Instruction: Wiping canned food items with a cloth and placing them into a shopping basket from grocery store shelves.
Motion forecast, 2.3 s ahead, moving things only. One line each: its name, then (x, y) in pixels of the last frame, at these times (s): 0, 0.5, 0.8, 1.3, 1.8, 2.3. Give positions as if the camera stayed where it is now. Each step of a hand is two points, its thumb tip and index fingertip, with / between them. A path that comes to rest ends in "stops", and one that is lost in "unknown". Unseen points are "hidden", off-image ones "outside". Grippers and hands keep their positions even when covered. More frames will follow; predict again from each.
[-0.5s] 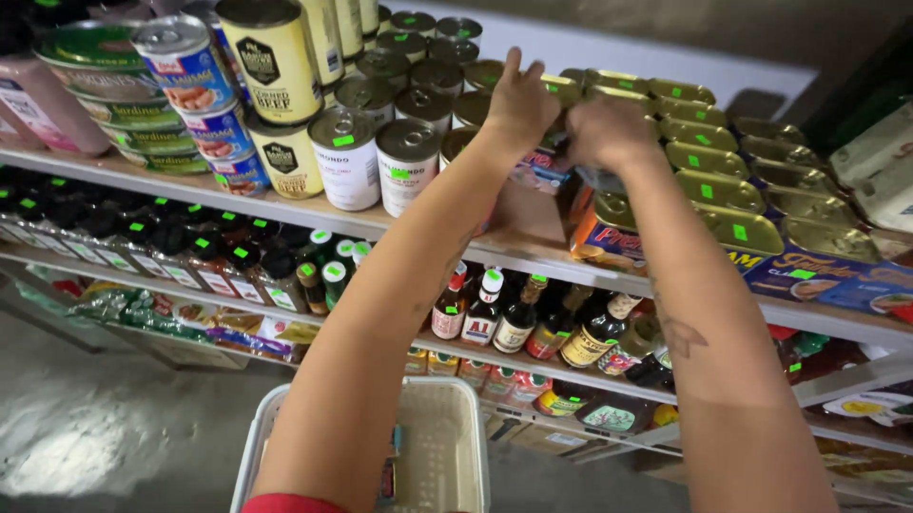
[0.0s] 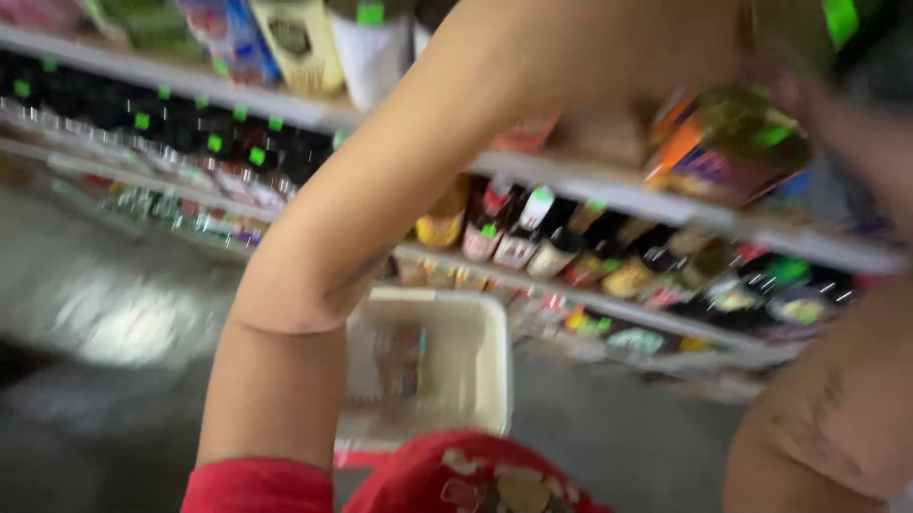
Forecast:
small rectangular can with gold lid: (813, 31) (431, 388) (401, 393) (227, 420) stops
gray cloth: (860, 192) (459, 420) (509, 344) (707, 45) (667, 30) (793, 57)
left hand: (573, 144)/(621, 71) (420, 391)/(426, 374) (411, 392)/(415, 385) (504, 69)/(505, 38) outside outside
right hand: (786, 127)/(779, 118) (444, 404)/(443, 375) (431, 408)/(434, 403) (637, 7)/outside outside outside

